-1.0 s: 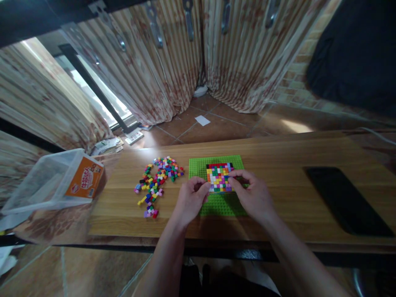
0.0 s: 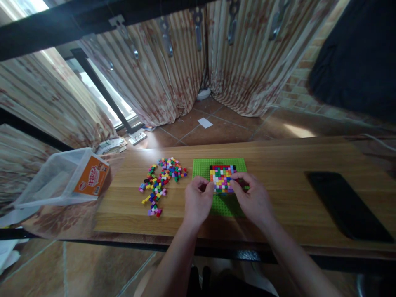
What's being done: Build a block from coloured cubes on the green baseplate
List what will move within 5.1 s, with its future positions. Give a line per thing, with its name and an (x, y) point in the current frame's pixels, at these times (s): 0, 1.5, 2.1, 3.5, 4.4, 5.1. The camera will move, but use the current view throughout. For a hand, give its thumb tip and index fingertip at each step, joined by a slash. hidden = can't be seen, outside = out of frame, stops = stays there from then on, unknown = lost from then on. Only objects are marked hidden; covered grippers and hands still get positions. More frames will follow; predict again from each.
red cube: (159, 212) (159, 212) (159, 212) (217, 184) (240, 186) (240, 189)
left hand: (212, 183)/(210, 189) (209, 179)/(211, 189) (163, 170)/(169, 181) (217, 185)/(215, 185) (208, 178)/(209, 182) (211, 180)/(212, 184)
right hand: (231, 180)/(230, 178) (243, 173)/(244, 172) (183, 212)/(180, 210) (215, 187)/(215, 186) (242, 187)/(240, 187) (240, 191)/(239, 193)

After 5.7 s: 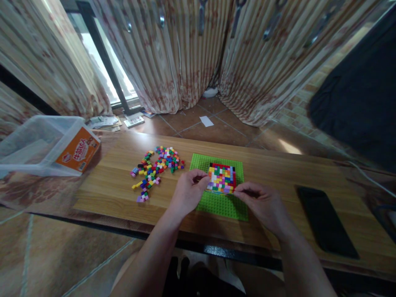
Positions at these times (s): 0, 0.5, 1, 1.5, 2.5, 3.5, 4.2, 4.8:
left hand: (210, 178)/(210, 182) (210, 178)/(210, 182) (210, 178)/(210, 182) (207, 178)/(209, 182) (164, 177)/(169, 178) (213, 185)/(218, 185) (228, 190)/(231, 191) (226, 188)/(229, 190)
right hand: (234, 192)/(233, 194) (234, 192)/(233, 195) (241, 186)/(242, 187) (231, 187)/(235, 192) (235, 181)/(234, 188) (239, 179)/(236, 187) stops

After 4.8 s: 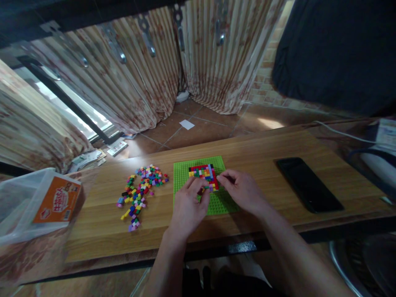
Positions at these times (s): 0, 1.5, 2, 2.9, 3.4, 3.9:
left hand: (207, 189)/(210, 190) (212, 188)/(212, 174) (214, 188)/(214, 175) (154, 197)/(154, 197) (154, 194)/(158, 197) (207, 189)/(209, 189)
right hand: (218, 176)/(218, 183) (213, 184)/(214, 186) (214, 185)/(216, 186) (215, 177)/(217, 183) stops

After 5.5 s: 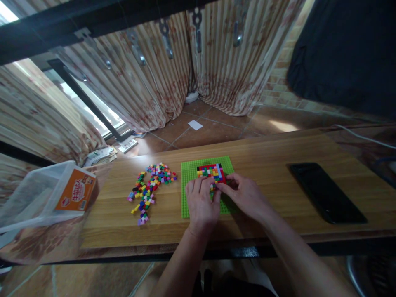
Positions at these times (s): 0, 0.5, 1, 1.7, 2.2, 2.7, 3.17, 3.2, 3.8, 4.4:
black cube: hidden hidden hidden hidden (180, 186) (200, 190) stops
left hand: (217, 188)/(215, 181) (220, 190)/(216, 183) (182, 183)/(183, 176) (138, 190)/(139, 190) (179, 188)/(184, 186) (200, 193)/(202, 192) (200, 193)/(203, 193) (200, 193)/(202, 193) (197, 192)/(201, 192) (196, 192)/(204, 194)
right hand: (218, 184)/(222, 183) (219, 185)/(222, 184) (221, 183)/(225, 187) (222, 177)/(225, 180) (222, 176)/(223, 180) (222, 178)/(223, 180) (210, 181)/(215, 173) (207, 183)/(213, 173) (203, 184)/(215, 169) (201, 185)/(215, 170)

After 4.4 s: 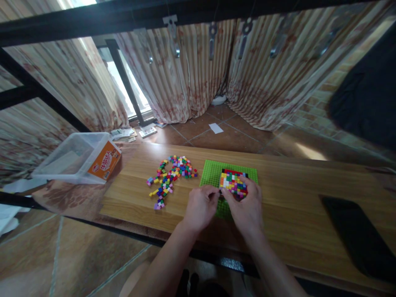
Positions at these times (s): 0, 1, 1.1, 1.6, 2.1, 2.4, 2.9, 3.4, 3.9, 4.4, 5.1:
red cube: hidden hidden hidden hidden hidden hidden (207, 182) (228, 189) (229, 192) (226, 192) hidden
left hand: (217, 193)/(224, 197) (221, 188)/(223, 193) (221, 188)/(224, 193) (164, 175)/(168, 174) (172, 183)/(177, 180) (174, 182)/(177, 180) (207, 184)/(208, 187) (235, 194)/(230, 195) (214, 187)/(217, 187) (224, 189)/(222, 191) (225, 190)/(223, 190)
right hand: (224, 188)/(240, 177) (249, 183)/(248, 180) (251, 183)/(250, 180) (254, 184)/(253, 183) (250, 185)/(249, 182) (250, 184)/(250, 182) (251, 183)/(250, 180) (232, 194)/(229, 191) (233, 192)/(230, 193) (231, 191)/(229, 193) (229, 193)/(230, 197)

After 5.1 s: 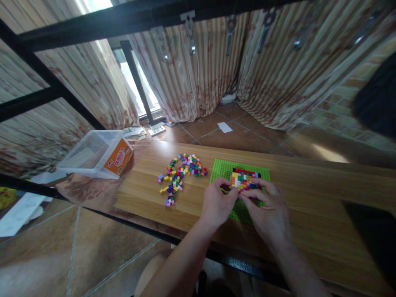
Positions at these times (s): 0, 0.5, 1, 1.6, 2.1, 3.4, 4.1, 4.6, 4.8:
small dark cube: hidden hidden hidden hidden hidden (211, 181) (246, 195) stops
left hand: (236, 189)/(234, 189) (238, 190)/(235, 188) (183, 175)/(185, 169) (163, 179)/(164, 177) (177, 186)/(182, 182) (210, 184)/(214, 184) (246, 198)/(254, 192) (232, 190)/(240, 180) (234, 190)/(241, 180)
right hand: (242, 192)/(242, 196) (242, 194)/(242, 195) (258, 187)/(257, 189) (266, 183)/(263, 185) (261, 186)/(259, 187) (266, 185)/(261, 185) (253, 196)/(249, 196) (251, 193)/(248, 195) (250, 193)/(248, 195)

